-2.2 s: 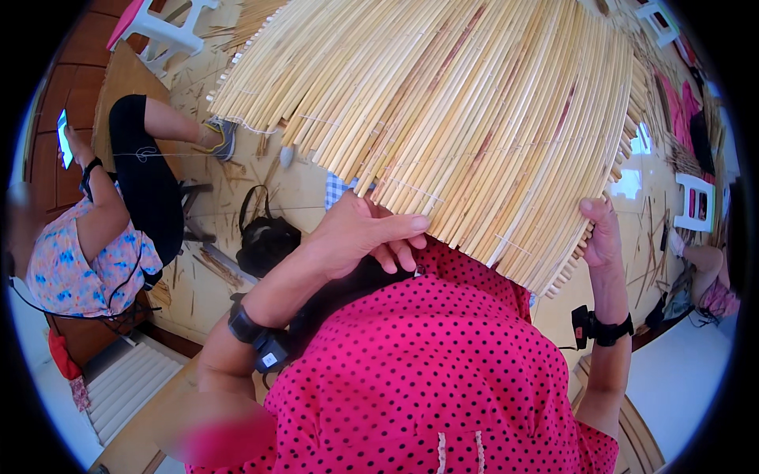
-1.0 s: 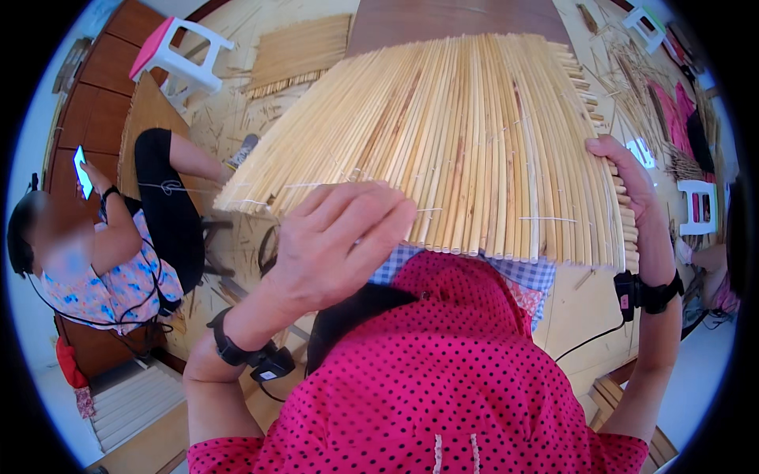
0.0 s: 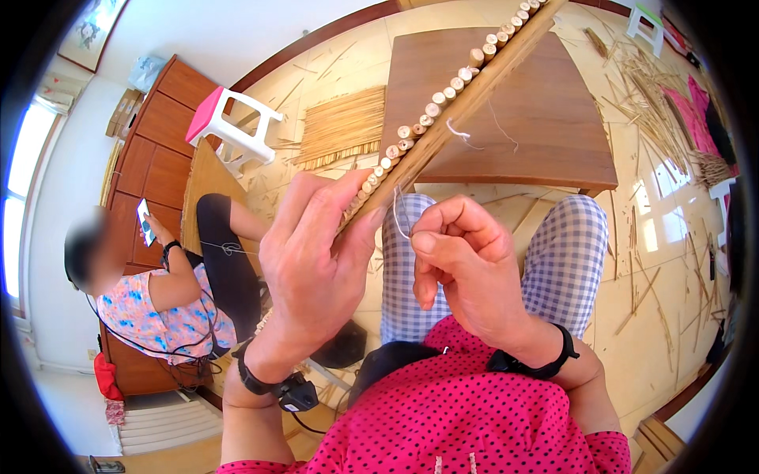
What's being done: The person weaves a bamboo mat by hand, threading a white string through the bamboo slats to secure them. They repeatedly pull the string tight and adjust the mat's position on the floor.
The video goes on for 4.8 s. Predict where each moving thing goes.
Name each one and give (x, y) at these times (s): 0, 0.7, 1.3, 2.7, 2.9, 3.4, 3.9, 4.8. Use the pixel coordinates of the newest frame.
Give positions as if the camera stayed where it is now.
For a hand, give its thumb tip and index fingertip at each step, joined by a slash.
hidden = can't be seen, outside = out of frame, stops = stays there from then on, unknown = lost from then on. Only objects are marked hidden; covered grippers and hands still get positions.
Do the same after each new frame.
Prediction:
bamboo slat mat: (415, 148) (450, 184) (445, 191) (457, 197) (451, 200) (424, 220) (409, 206) (435, 185)
needle with white string: hidden (498, 325) hidden hidden hidden (491, 305) (484, 283) (422, 294)
left hand: (367, 215)/(365, 172) (446, 311)/(458, 279) (458, 314)/(483, 295) (486, 325)/(493, 300) (485, 331)/(489, 303) (447, 345)/(475, 331) (382, 313)/(396, 302) (349, 239)/(368, 243)
right hand: (421, 236)/(416, 234) (485, 295)/(475, 288) (493, 305)/(487, 297) (494, 310)/(494, 287) (502, 302)/(498, 285) (500, 366)/(498, 349) (492, 290)/(486, 278) (417, 305)/(414, 294)

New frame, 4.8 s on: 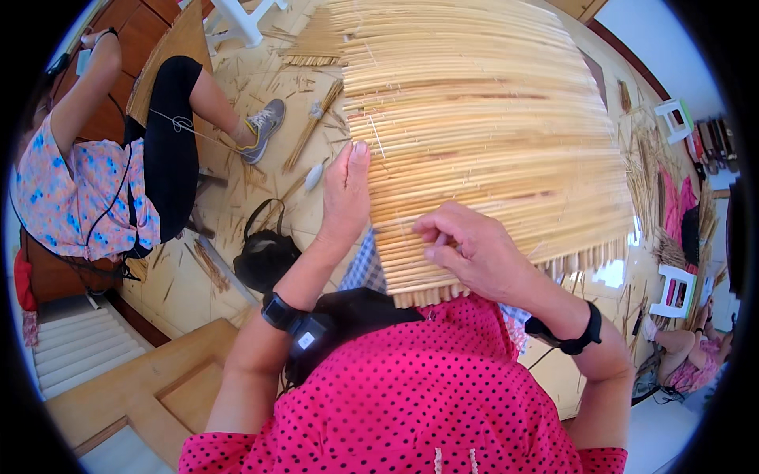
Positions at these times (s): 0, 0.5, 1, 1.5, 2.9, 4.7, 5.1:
bamboo slat mat: (486, 130) (513, 133) (508, 121) (503, 113) (494, 111) (476, 113) (476, 126)
needle with white string: (440, 239) hidden hidden hidden (389, 154) (393, 158) (392, 161)
left hand: (362, 145)/(376, 158) (380, 147)/(395, 155) (378, 146)/(391, 159) (381, 149)/(391, 162) (377, 182)/(380, 165) (374, 168)/(385, 181) (373, 172)/(387, 176)
right hand: (431, 250)/(429, 235) (421, 179)/(418, 169) (405, 177)/(395, 168) (400, 178)/(392, 175) (392, 183)/(391, 174) (408, 158)/(409, 152) (416, 156)/(408, 153)

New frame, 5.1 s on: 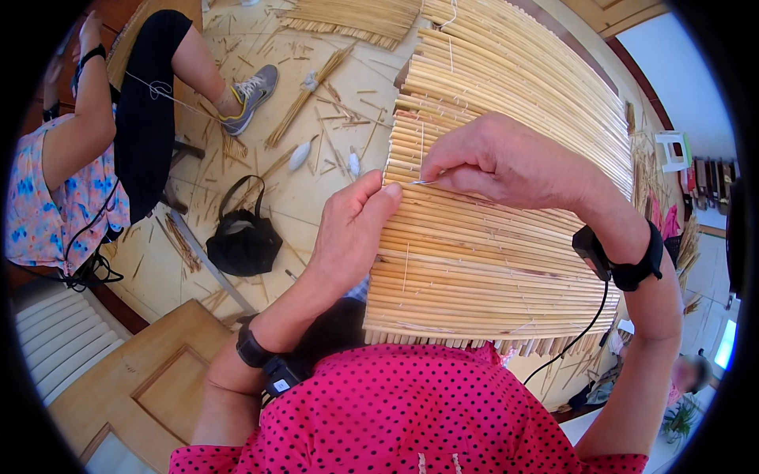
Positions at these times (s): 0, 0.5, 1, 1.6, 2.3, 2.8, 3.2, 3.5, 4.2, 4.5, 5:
bamboo slat mat: (522, 160) (518, 160) (518, 159) (524, 146) hidden (722, 245) (630, 235) (617, 234) (602, 246) (597, 246) (592, 243)
needle with white string: (421, 182) (420, 182) (419, 181) (454, 158) (597, 69) hidden hidden hidden hidden hidden hidden
left hand: (394, 190)/(406, 192) (396, 189)/(402, 202) (393, 190)/(394, 209) (391, 195)/(378, 212) (536, 154)/(520, 114) (545, 326)/(601, 296) (509, 313)/(529, 286) (522, 311)/(538, 289) (516, 320)/(533, 295) (507, 316)/(534, 298) (508, 312)/(530, 294)
right hand: (451, 183)/(441, 175) (448, 175)/(444, 174) (452, 175)/(460, 169) (420, 192)/(431, 185) (658, 125)/(627, 86) (587, 324)/(597, 322) (541, 319)/(549, 299) (551, 336)/(560, 316) (545, 335)/(554, 313) (547, 327)/(555, 304) (545, 326)/(553, 302)

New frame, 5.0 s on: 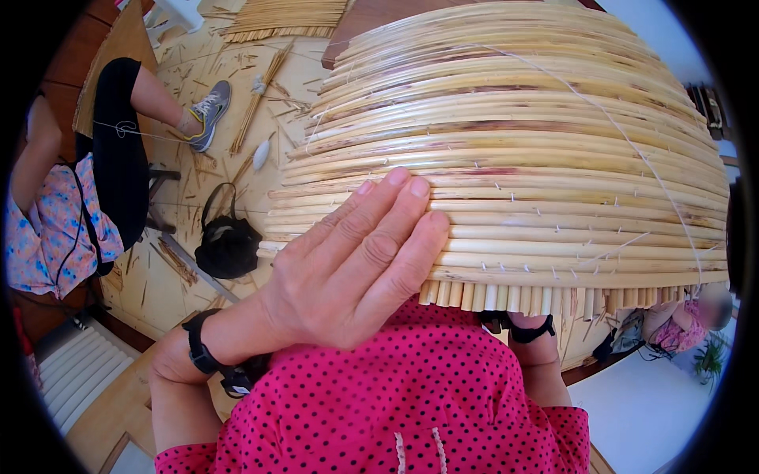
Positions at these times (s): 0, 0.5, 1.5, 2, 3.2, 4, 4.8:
bamboo slat mat: (498, 133) (501, 131) (476, 144) (464, 139) (509, 159) (505, 155) (478, 111)
needle with white string: hidden hidden hidden (561, 194) (511, 200) (514, 196) hidden
left hand: (409, 241)/(424, 212) (412, 242)/(428, 216) (416, 258)/(439, 223) (404, 253)/(427, 223) (422, 257)/(427, 246) (429, 252)/(422, 254) (416, 254)/(441, 216)
right hand: (497, 263)/(496, 230) (502, 280)/(502, 243) (468, 274)/(479, 262) (571, 200)/(563, 205) (507, 207)/(511, 211) (509, 206)/(512, 213) (488, 335)/(494, 335)

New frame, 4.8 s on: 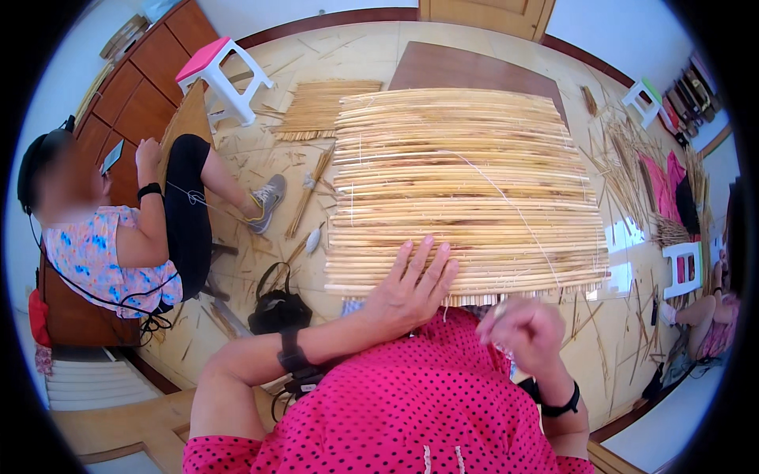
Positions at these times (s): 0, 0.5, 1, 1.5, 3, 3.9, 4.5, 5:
bamboo slat mat: (460, 184) (370, 35) (369, 23) (399, 92) (422, 128) stops
left hand: (437, 294)/(451, 262) (292, 132)/(291, 118) (298, 92)/(311, 82) (359, 140)/(372, 137) (390, 169)/(394, 171) (300, 213)/(290, 212) (344, 199)/(336, 199) (380, 171)/(375, 176)
right hand: (488, 334)/(494, 333) (449, 316)/(452, 314) (432, 284)/(437, 278) (431, 299)/(432, 290) (427, 280)/(428, 278) (408, 201)/(414, 198) (485, 157)/(489, 162) (490, 199)/(496, 204)

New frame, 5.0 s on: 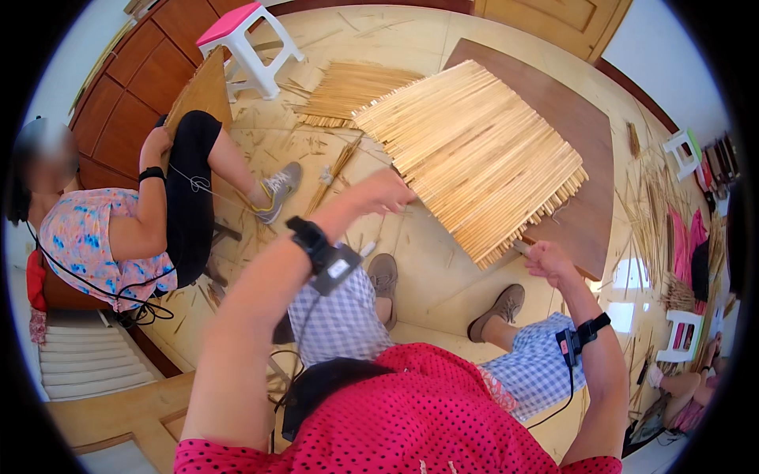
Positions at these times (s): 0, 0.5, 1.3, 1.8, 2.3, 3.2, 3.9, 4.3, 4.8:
bamboo slat mat: (472, 154) (470, 139) (470, 136) (473, 147) (469, 148) (469, 149) (469, 149) (470, 148) (475, 128)
left hand: (414, 197)/(407, 198) (438, 175)/(434, 183) (409, 153)/(420, 160) (408, 175)/(417, 184) (403, 177)/(414, 185) (396, 177)/(405, 183) (397, 179)/(406, 184) (405, 173)/(417, 178) (403, 144)/(412, 145)
right hand: (525, 249)/(530, 255) (508, 228)/(509, 232) (478, 228)/(474, 233) (472, 302)/(474, 298) (486, 297)/(489, 293) (486, 301)/(482, 301) (488, 303)/(485, 304) (489, 303)/(487, 303) (485, 319)/(487, 310)

